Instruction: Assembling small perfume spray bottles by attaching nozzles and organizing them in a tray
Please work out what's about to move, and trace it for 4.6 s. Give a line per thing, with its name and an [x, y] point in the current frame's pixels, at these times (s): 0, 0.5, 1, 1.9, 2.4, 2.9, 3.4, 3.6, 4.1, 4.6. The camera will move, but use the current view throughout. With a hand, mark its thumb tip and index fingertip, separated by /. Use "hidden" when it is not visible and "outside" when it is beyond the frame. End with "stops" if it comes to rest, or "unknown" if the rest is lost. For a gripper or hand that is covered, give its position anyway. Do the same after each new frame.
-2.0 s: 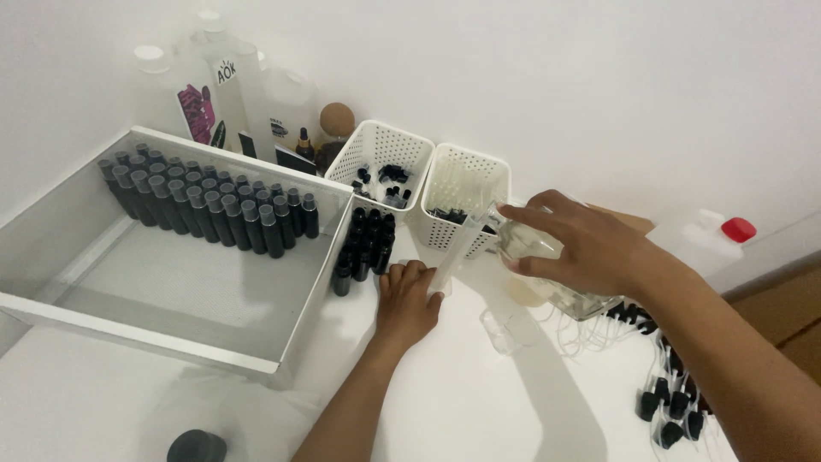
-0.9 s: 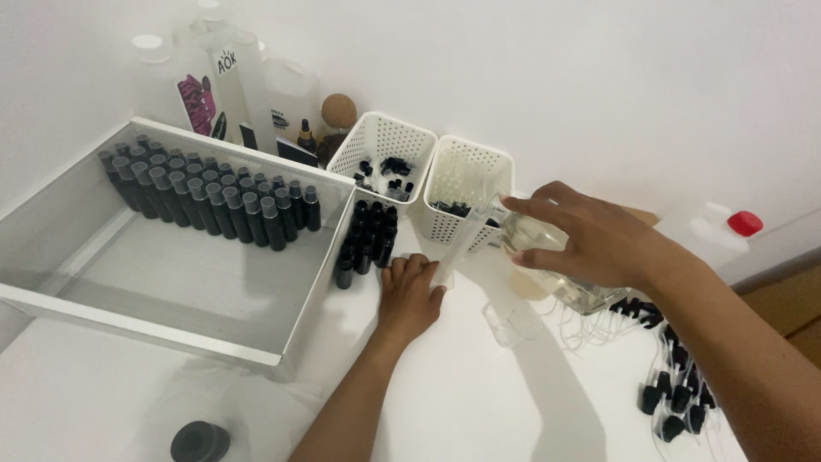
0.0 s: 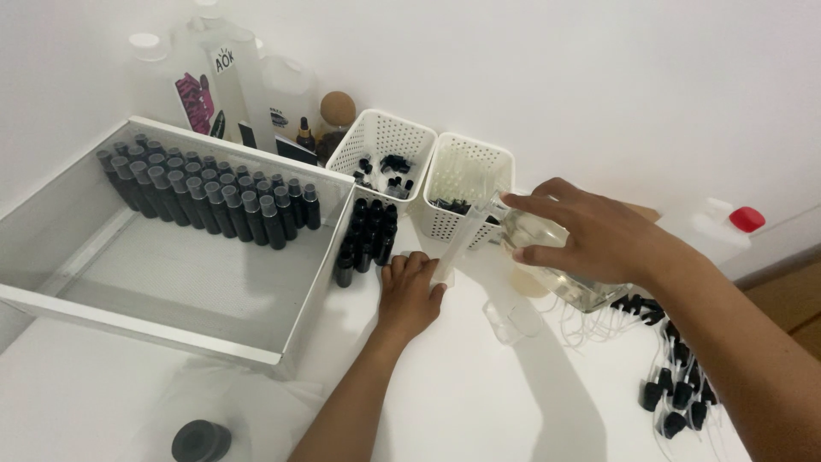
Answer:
clear glass bottle of yellowish liquid: [557, 257] [556, 256] [556, 255] [556, 256] [542, 258] [506, 246] [500, 259] stops
translucent squeeze wash bottle: [534, 278] [534, 278] [534, 278] [534, 278] [534, 278] [534, 278] [534, 278] [534, 278] [566, 252] [594, 260]
right hand: [517, 256]/[513, 204] [517, 253]/[511, 203] [519, 251]/[511, 203] [518, 252]/[512, 203] [517, 258]/[508, 193] [505, 259]/[522, 197] [505, 273]/[538, 224] [520, 267]/[571, 204] [531, 279]/[583, 250] [572, 284]/[594, 246]

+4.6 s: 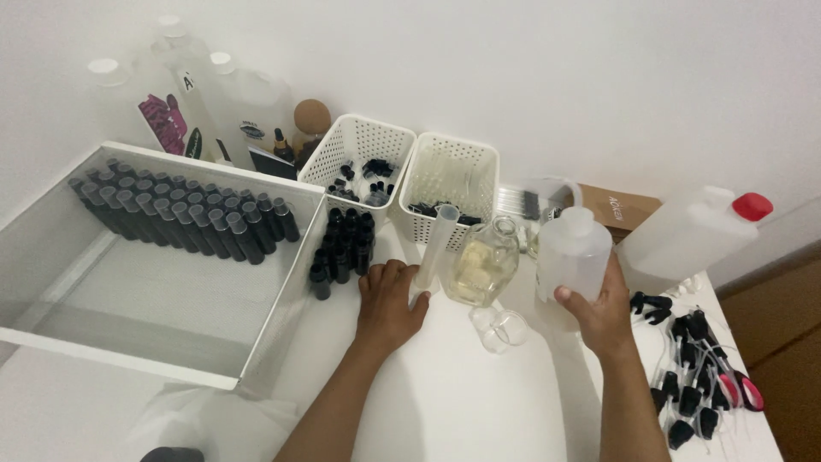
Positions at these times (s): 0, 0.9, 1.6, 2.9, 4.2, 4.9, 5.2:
translucent squeeze wash bottle: [572, 263] [550, 276] [558, 275] [554, 279] [553, 278] [564, 261] [545, 261]
left hand: [424, 293]/[416, 272] [423, 293]/[417, 271] [424, 294]/[416, 272] [424, 293]/[417, 272] [424, 293]/[418, 271] [426, 291]/[415, 260] [409, 272]/[411, 269]
right hand: [556, 288]/[581, 245] [540, 296]/[568, 246] [551, 292]/[578, 248] [548, 289]/[573, 251] [546, 292]/[570, 247] [549, 279]/[585, 245] [525, 280]/[569, 249]

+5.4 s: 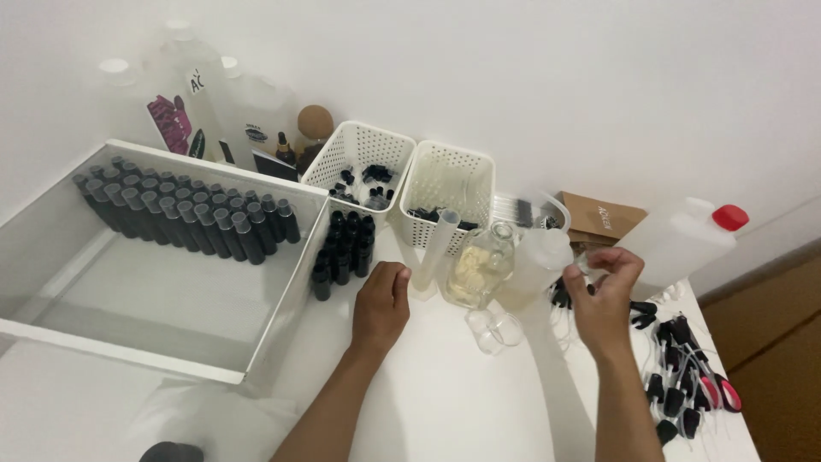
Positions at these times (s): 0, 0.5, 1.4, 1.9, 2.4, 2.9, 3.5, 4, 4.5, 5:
plastic graduated cylinder: [435, 253] [435, 253] [502, 280] [496, 273] [483, 266] [483, 264] [482, 262] [479, 263] [479, 259] [478, 256]
small clear beaker: [498, 331] [498, 331] [413, 277] [433, 291] stops
left hand: [403, 268]/[405, 281] [448, 338]/[431, 286] [426, 290]/[400, 254] [448, 307]/[428, 270] stops
right hand: [568, 263]/[608, 253] [476, 333]/[486, 296] [514, 252]/[504, 231] [512, 286]/[508, 268] [488, 281]/[490, 264] [490, 276]/[488, 260] [488, 274]/[485, 258] [487, 271]/[484, 256] [491, 269]/[485, 253] [493, 262]/[490, 248]

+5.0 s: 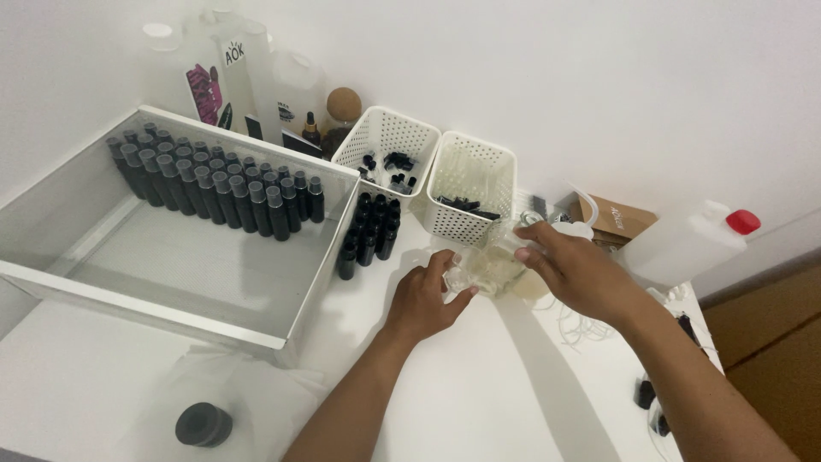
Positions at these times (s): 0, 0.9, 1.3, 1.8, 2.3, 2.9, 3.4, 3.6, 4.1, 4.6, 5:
plastic graduated cylinder: [505, 243] [505, 237] [506, 234] [486, 248] [474, 252] [463, 225] [471, 219] stops
small clear beaker: [460, 276] [461, 275] [462, 275] [458, 273] [453, 267] [431, 257] [440, 259] [460, 271] [517, 275] [524, 286] [529, 291]
small black perfume bottle: [346, 262] [346, 262] [346, 262] [346, 262] [346, 262] [346, 262] [346, 262] [346, 262] [356, 248] [341, 251] [382, 270]
left hand: [470, 292]/[454, 258] [470, 294]/[452, 258] [469, 294]/[451, 260] [467, 291]/[451, 256] [458, 280]/[452, 247] [446, 271]/[422, 238] [454, 276]/[430, 242] [471, 291]/[450, 250] [378, 244]/[374, 233] [338, 278]/[346, 261] [398, 274]/[392, 272]
right hand: [522, 248]/[517, 236] [528, 241]/[522, 228] [533, 236]/[527, 224] [505, 260]/[494, 247] [492, 263]/[482, 253] [463, 213]/[484, 196] [475, 214]/[513, 184] [445, 290]/[472, 238] [495, 290]/[518, 261] [508, 304]/[528, 277] [513, 308]/[532, 276]

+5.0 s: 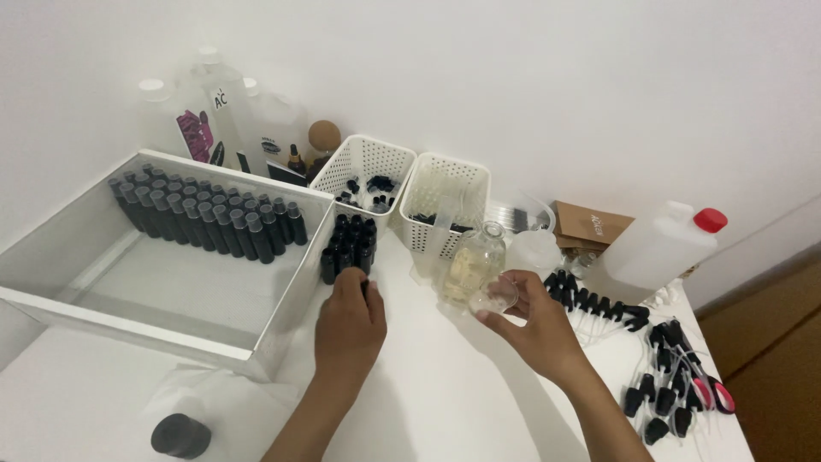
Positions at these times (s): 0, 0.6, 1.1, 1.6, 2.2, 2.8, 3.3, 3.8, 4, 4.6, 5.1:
small clear beaker: [498, 298] [517, 281] [524, 186] [497, 176] [489, 183] [483, 181] [481, 179] [482, 178] stops
small black perfume bottle: [361, 285] [425, 217] [437, 207] [449, 214] [455, 216] [454, 215] [454, 215] [456, 215] stops
left hand: [370, 287]/[365, 286] [415, 207]/[433, 214] [437, 213]/[438, 187] [450, 222]/[452, 194] [457, 227]/[459, 197] [454, 226]/[457, 196] [452, 224]/[456, 196] [455, 227]/[458, 198] stops
right hand: [481, 315]/[501, 284] [501, 300]/[522, 259] [512, 210]/[535, 158] [493, 198]/[502, 147] [493, 204]/[485, 155] [493, 198]/[479, 151] [491, 197]/[476, 150] [494, 197]/[477, 151] [494, 195]/[478, 151] [497, 193]/[483, 146] [500, 191]/[482, 148]

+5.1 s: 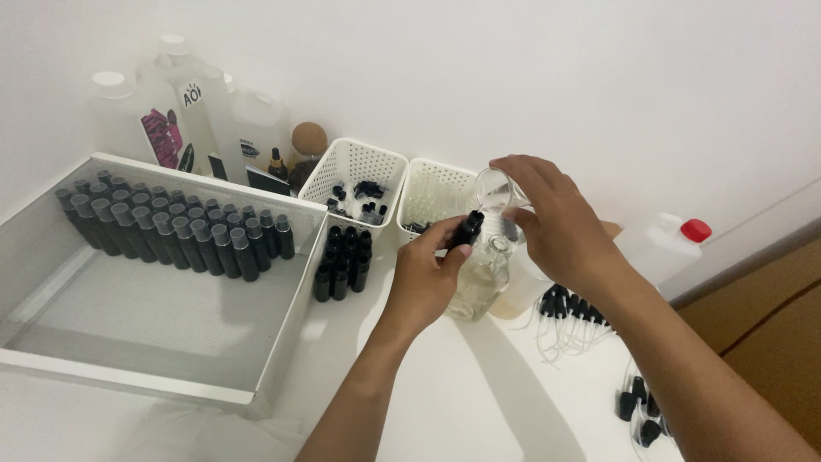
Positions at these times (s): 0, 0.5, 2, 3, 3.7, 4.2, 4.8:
small clear beaker: [498, 191] [494, 196] [499, 184] [534, 170] [548, 378] [553, 368] [553, 368]
small black perfume bottle: [464, 234] [464, 232] [462, 233] [458, 228] [427, 215] stops
left hand: [466, 247]/[468, 218] [464, 247]/[466, 217] [463, 247]/[464, 217] [459, 239]/[462, 212] [429, 230]/[424, 202] [422, 226]/[412, 198] [426, 230]/[413, 200]
right hand: [512, 209]/[494, 165] [511, 216]/[490, 170] [513, 205]/[491, 162] [574, 186]/[501, 170] [544, 398]/[560, 361] [622, 352]/[625, 330] [649, 328]/[656, 313]

